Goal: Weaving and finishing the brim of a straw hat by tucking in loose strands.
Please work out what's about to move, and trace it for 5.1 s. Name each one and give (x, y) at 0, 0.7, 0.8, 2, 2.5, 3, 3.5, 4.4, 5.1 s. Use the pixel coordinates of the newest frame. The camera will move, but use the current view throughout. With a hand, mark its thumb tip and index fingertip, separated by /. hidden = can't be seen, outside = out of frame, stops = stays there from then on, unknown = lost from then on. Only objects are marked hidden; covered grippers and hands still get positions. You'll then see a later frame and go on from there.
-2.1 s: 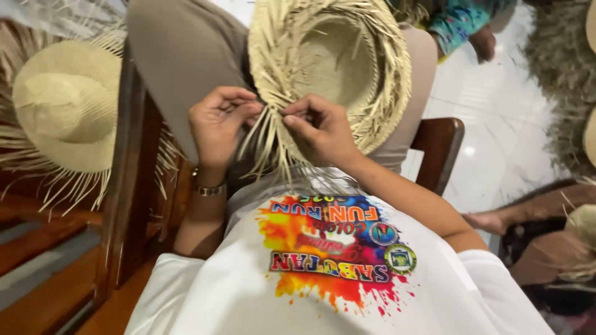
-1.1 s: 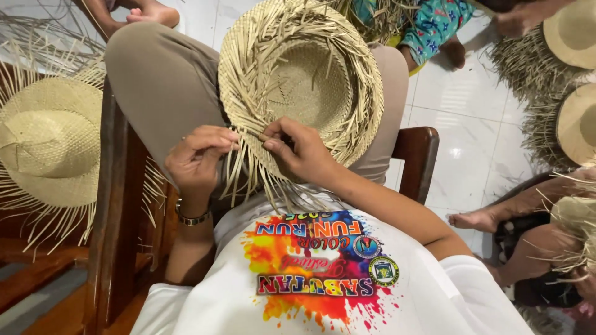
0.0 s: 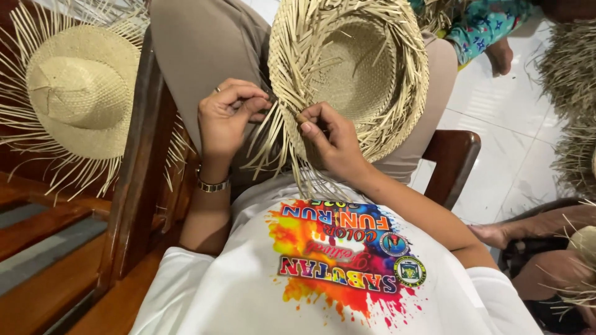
thin weaving needle with wooden handle: (295, 114) (292, 115) (294, 114) (301, 132) (326, 150) (321, 144) (350, 99) (312, 112) (325, 110)
left hand: (264, 96)/(264, 96) (263, 95)/(256, 88) (264, 99)/(267, 96) (275, 110)/(279, 112) (269, 104)/(275, 103) (272, 111)/(276, 111) (273, 113)/(276, 115) (279, 117)/(279, 122) (275, 118)/(282, 113)
right hand: (303, 121)/(299, 119) (299, 125)/(299, 121) (300, 124)/(300, 120) (309, 141)/(308, 140) (330, 155)/(328, 156) (328, 151)/(322, 140) (334, 119)/(340, 114) (305, 121)/(309, 121) (300, 121)/(316, 120)

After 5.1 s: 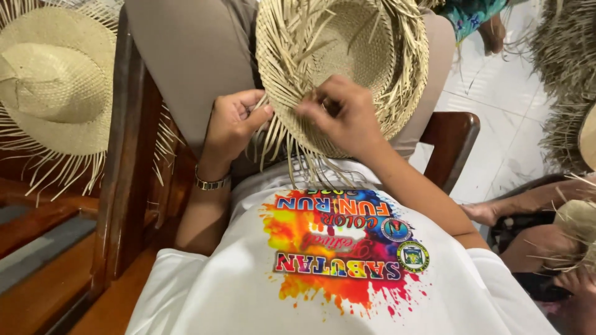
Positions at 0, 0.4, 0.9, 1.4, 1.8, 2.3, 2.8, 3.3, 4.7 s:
thin weaving needle with wooden handle: (321, 98) (317, 89) (293, 107) (288, 106) (287, 107) (287, 106) (287, 104) (287, 105) (281, 106)
right hand: (296, 110)/(312, 108) (312, 97)/(310, 87) (323, 131)/(294, 111) (315, 122)/(288, 106) (297, 123)/(290, 111) (305, 119)/(291, 110) (299, 119)/(290, 110) (298, 120)/(290, 112) (308, 120)/(282, 107)

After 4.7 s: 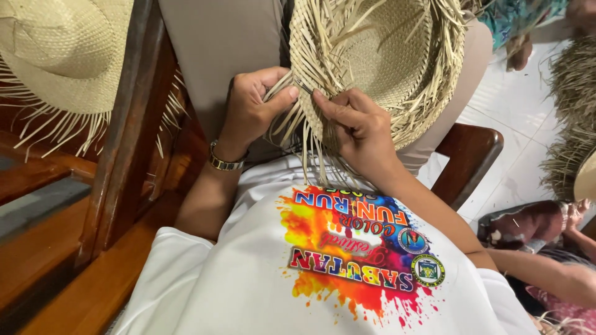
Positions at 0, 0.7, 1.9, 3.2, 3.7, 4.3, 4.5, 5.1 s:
straw hat with tucked-in brim strands: (376, 52) (376, 53) (378, 57) (388, 59) (388, 60) (391, 60) stops
thin weaving needle with wooden handle: (311, 92) (308, 90) (309, 89) (320, 94) (319, 96) (321, 96) (322, 96) (328, 93)
left hand: (297, 88)/(304, 88) (297, 86)/(306, 87) (292, 80)/(286, 102) (306, 102)/(305, 115) (296, 80)/(297, 79) (299, 78)/(297, 77) (303, 75)/(295, 60) (282, 62)/(308, 68)
right hand: (336, 112)/(313, 94) (325, 108)/(312, 95) (324, 107)/(312, 92) (322, 101)/(329, 91) (324, 105)/(329, 100) (325, 104)/(330, 100) (323, 104)/(330, 101) (330, 103)/(335, 92)

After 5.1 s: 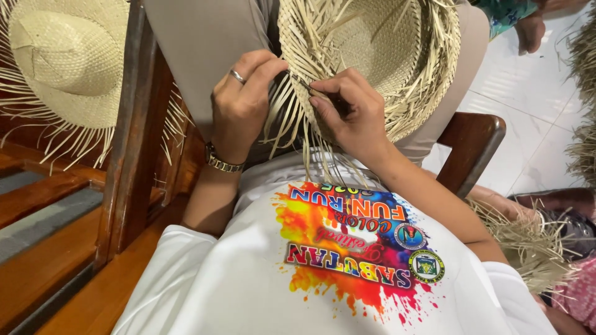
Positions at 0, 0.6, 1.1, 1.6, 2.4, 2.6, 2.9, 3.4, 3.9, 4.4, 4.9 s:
straw hat with tucked-in brim strands: (369, 48) (365, 47) (363, 50) (361, 51) (366, 52) (366, 53) (362, 53) stops
thin weaving needle with wooden handle: (308, 87) (308, 89) (310, 98) (335, 120) (346, 118) (349, 111) (392, 88) (340, 75) (347, 75) (313, 99) (314, 99)
left hand: (258, 61)/(283, 64) (264, 70)/(266, 82) (286, 80)/(293, 84) (279, 78)/(285, 78) (285, 76)/(289, 84) (291, 80)/(288, 95) (283, 84)/(289, 85) (283, 83)/(287, 91) (287, 82)/(285, 95) (291, 93)/(277, 109) (291, 92)/(287, 101)
right hand: (311, 97)/(315, 86) (313, 99)/(318, 91) (325, 105)/(316, 90) (347, 130)/(339, 119) (350, 129)/(346, 109) (348, 125)/(344, 104) (368, 94)/(379, 94) (310, 82)/(324, 85) (316, 88)/(324, 81) (345, 123)/(316, 103) (347, 129)/(316, 102)

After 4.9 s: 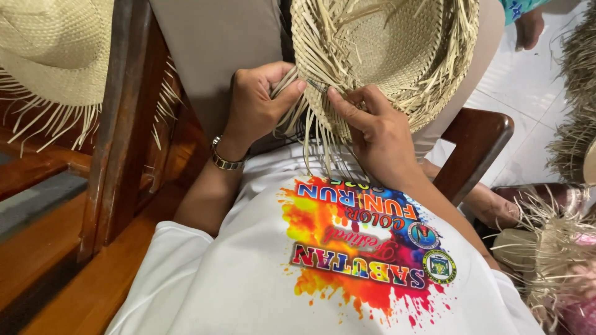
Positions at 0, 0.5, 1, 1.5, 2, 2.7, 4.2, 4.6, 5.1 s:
thin weaving needle with wooden handle: (326, 88) (320, 87) (315, 85) (310, 83) (313, 83) (321, 78) stops
left hand: (304, 80)/(298, 90) (302, 80)/(288, 94) (301, 80)/(289, 96) (298, 78)/(292, 93) (289, 71)/(289, 93) (263, 73)/(300, 70) (294, 64)/(292, 63) (296, 64)/(292, 61) (270, 50)/(297, 58)
right hand: (358, 123)/(330, 93) (346, 105)/(326, 92) (342, 109)/(319, 90) (333, 110)/(315, 87) (327, 101)/(320, 89) (326, 87)/(328, 80) stops

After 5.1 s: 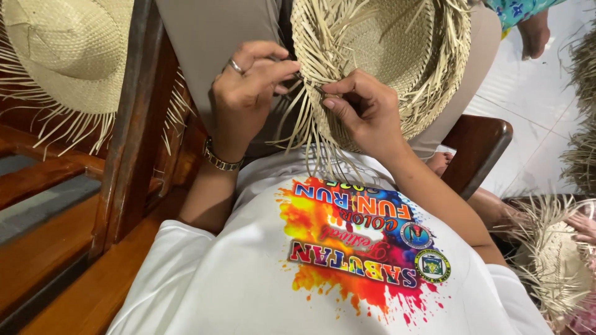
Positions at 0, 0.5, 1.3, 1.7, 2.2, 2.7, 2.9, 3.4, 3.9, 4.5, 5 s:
thin weaving needle with wooden handle: (318, 88) (319, 89) (315, 85) (314, 87) (322, 101) (350, 119) (354, 122) (350, 116) (387, 83) (341, 71) (326, 100)
left hand: (270, 62)/(295, 69) (276, 67)/(301, 73) (291, 83)/(279, 68) (290, 85)/(292, 85) (296, 86)/(296, 82) (290, 75)/(291, 66) (293, 75)/(294, 66) (297, 78)/(301, 79) (295, 84)/(298, 84) (302, 90)/(296, 88) (288, 91)/(292, 80)
right hand: (324, 99)/(326, 93) (323, 98)/(325, 92) (325, 93)/(330, 85) (324, 95)/(328, 87) (331, 112)/(329, 104) (354, 130)/(354, 121) (358, 131)/(358, 122) (352, 128)/(353, 113) (366, 96)/(374, 96) (320, 86)/(333, 90) (352, 123)/(329, 105)

